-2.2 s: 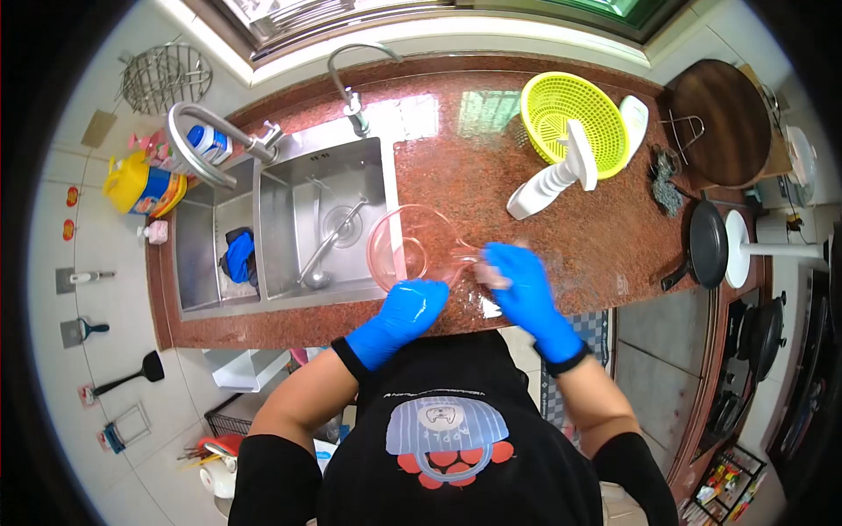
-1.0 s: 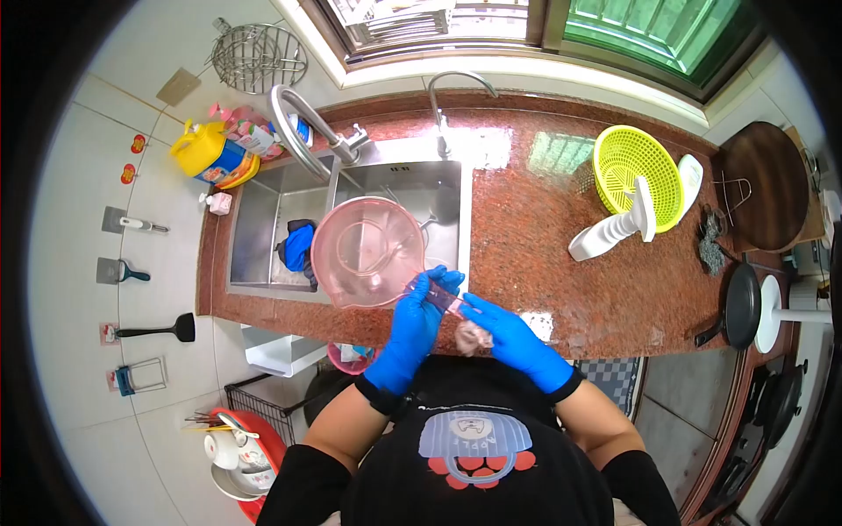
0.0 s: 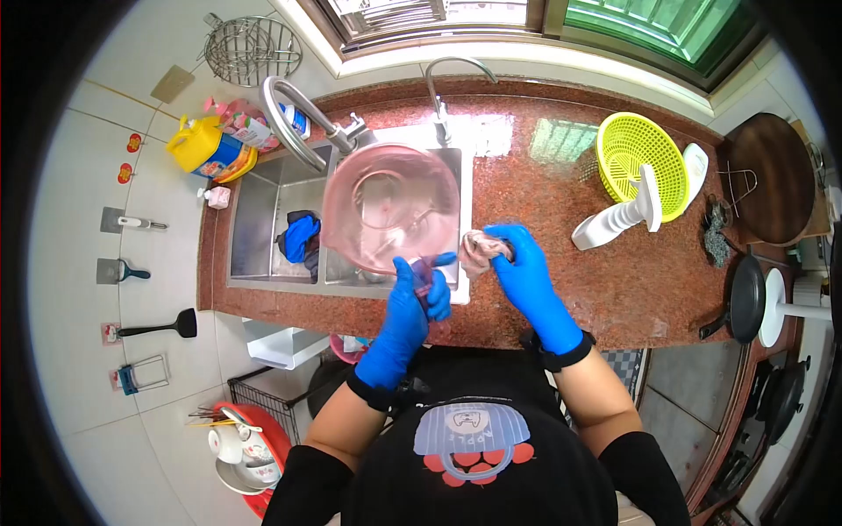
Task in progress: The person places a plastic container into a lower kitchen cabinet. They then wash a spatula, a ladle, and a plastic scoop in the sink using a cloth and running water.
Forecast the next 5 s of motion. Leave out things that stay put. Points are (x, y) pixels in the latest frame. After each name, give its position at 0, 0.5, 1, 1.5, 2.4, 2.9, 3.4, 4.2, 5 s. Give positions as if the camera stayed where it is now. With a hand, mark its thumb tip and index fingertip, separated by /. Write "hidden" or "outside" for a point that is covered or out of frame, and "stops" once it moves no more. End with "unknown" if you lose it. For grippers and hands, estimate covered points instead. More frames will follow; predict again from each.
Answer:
translucent pink plastic scoop: (392, 213) (325, 225) (405, 217) (425, 228) (430, 244) (389, 199) (354, 174) (405, 185) (428, 188)
small beige dishcloth: (480, 250) (475, 296) (538, 259) stops
left hand: (394, 261)/(449, 260) (367, 234)/(396, 216) (390, 258)/(380, 245) (406, 241)/(398, 243) (403, 254)/(398, 252) (342, 227)/(361, 201) (332, 217)/(329, 201) (375, 229)/(372, 213) (394, 234)/(402, 228)
right hand: (491, 256)/(486, 238) (487, 301)/(471, 283) (536, 285)/(542, 254) (532, 286)/(539, 256) (533, 286)/(541, 257) (537, 286)/(542, 258) (535, 287)/(542, 257) (535, 287)/(541, 256) (530, 282)/(539, 257)

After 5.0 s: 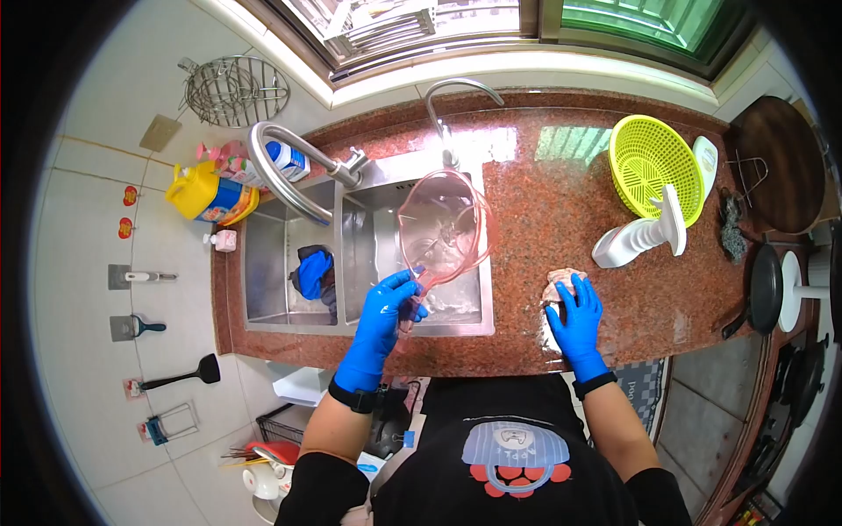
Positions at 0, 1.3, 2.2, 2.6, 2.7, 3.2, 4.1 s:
translucent pink plastic scoop: (443, 229) (441, 318) (485, 296) (485, 303) (489, 312) (470, 317) (487, 285)
small beige dishcloth: (560, 284) (522, 298) (538, 273) (525, 294) (520, 289) (497, 317) (550, 310)
left hand: (414, 283)/(420, 272) (390, 274)/(428, 272) (439, 270)/(448, 301) (425, 281)/(451, 310) (428, 284)/(452, 313) (405, 288)/(433, 322) (458, 311)/(463, 290)
right hand: (555, 308)/(562, 282) (512, 310)/(494, 288) (536, 281)/(540, 262) (507, 285)/(519, 275) (504, 285)/(519, 273) (501, 289)/(512, 283) (544, 315)/(538, 308)

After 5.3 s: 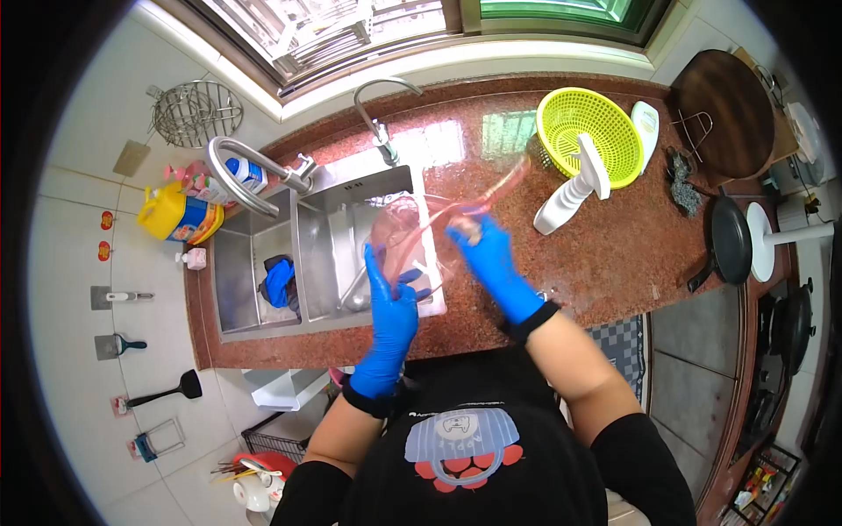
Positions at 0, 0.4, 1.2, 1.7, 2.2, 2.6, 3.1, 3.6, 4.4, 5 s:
translucent pink plastic scoop: (418, 241) (420, 213) (418, 233) (420, 240) (402, 238) (400, 237) (408, 252) (402, 251) (414, 274) (410, 262)
small beige dishcloth: (466, 230) (446, 260) (458, 249) (463, 213) (427, 270) (449, 236) (460, 229) (445, 222) (473, 237) (472, 238)
left hand: (411, 286)/(372, 246) (406, 266)/(365, 227) (412, 284)/(369, 240) (411, 288)/(373, 251) (401, 283)/(364, 257) (391, 269)/(374, 253) (402, 286)/(388, 266) (391, 291)/(377, 272) (393, 303)/(399, 295) (356, 294)/(343, 272)
right hand: (448, 231)/(458, 217) (445, 258)/(441, 254) (444, 249)/(441, 252) (451, 215)/(460, 209) (411, 266)/(410, 265) (425, 245)/(429, 239) (431, 240)/(438, 234) (431, 224)/(438, 210) (456, 256)/(455, 244) (453, 254)/(460, 252)

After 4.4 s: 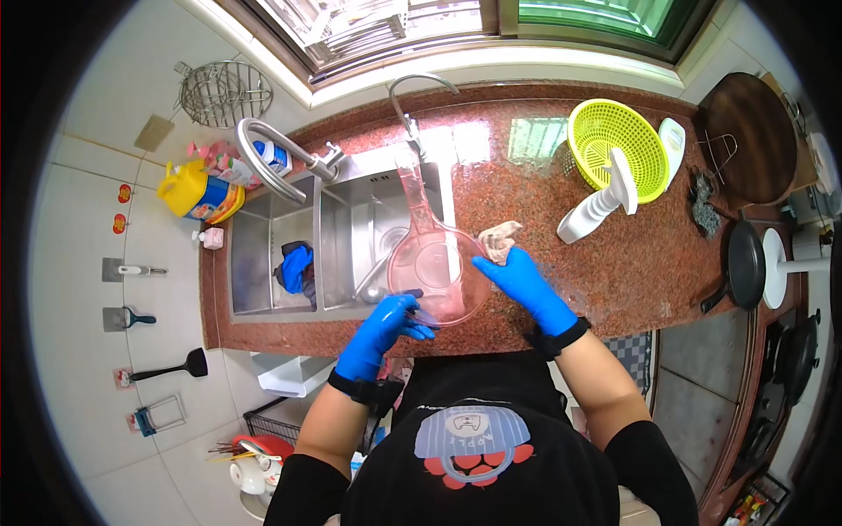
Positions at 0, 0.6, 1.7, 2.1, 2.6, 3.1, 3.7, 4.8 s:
translucent pink plastic scoop: (437, 272) (434, 260) (418, 241) (402, 247) (442, 247) (415, 249) (434, 305) (433, 296)
small beige dishcloth: (499, 241) (497, 241) (498, 238) (407, 256) (411, 299) (479, 321) (479, 270) (503, 229)
left hand: (414, 299)/(419, 292) (379, 287)/(368, 265) (375, 253)/(399, 232) (394, 269)/(419, 244) (380, 269)/(409, 253) (372, 282)/(395, 287) (364, 277)/(380, 300) (373, 289)/(390, 309)
right hand: (481, 258)/(480, 246) (478, 256)/(484, 253) (503, 233)/(512, 212) (414, 265)/(403, 240) (416, 317)/(406, 298) (464, 307)/(468, 306) (468, 274)/(463, 256) (492, 240)/(496, 216)

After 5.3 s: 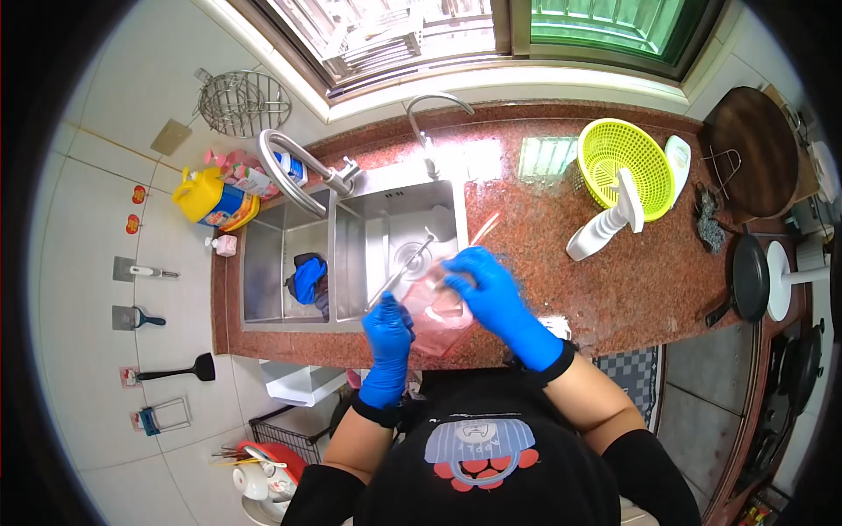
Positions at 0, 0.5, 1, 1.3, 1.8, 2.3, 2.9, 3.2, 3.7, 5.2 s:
translucent pink plastic scoop: (435, 309) (404, 263) (395, 254) (391, 242) (421, 255) (425, 268) (410, 258) (393, 258) (404, 283) (370, 245)
small beige dishcloth: (447, 277) (493, 282) (493, 281) (493, 280) (493, 281) (494, 280) (495, 282) (506, 269) stops
left hand: (386, 291)/(403, 317) (393, 250)/(390, 258) (435, 286)/(422, 259) (411, 283)/(414, 257) (416, 280)/(424, 278) (432, 306)/(430, 302) (373, 248)/(391, 248) (348, 257)/(364, 262) (346, 259)/(364, 258) (354, 192)/(356, 175)
right hand: (449, 279)/(447, 266) (502, 290)/(504, 279) (504, 290)/(503, 275) (503, 290)/(503, 274) (504, 291)/(504, 275) (503, 290)/(504, 276) (505, 288)/(506, 277) (524, 258)/(528, 236) (465, 241)/(446, 222) (405, 277)/(405, 292)

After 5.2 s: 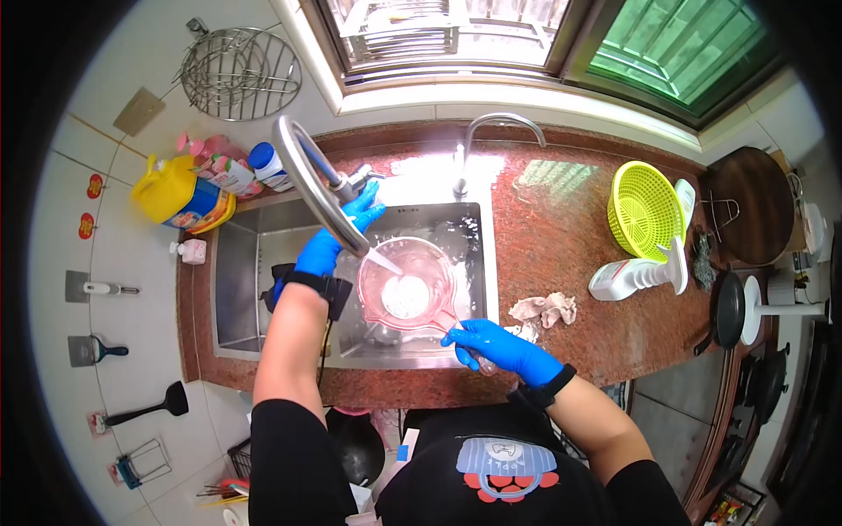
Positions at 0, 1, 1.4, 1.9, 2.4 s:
translucent pink plastic scoop: (408, 284) (401, 264) (403, 272) (403, 220) (408, 291)
large steel gooseneck faucet: (303, 171) (311, 172) (311, 172) (311, 172) (281, 163)
left hand: (376, 209)/(376, 186) (333, 295)/(356, 289) (363, 288)/(373, 280) (310, 235)/(325, 228) (377, 190)/(392, 181)
right hand: (456, 327)/(449, 341) (454, 313)/(444, 284) (468, 321)/(463, 301) (382, 282)/(375, 276) (433, 333)/(421, 316)

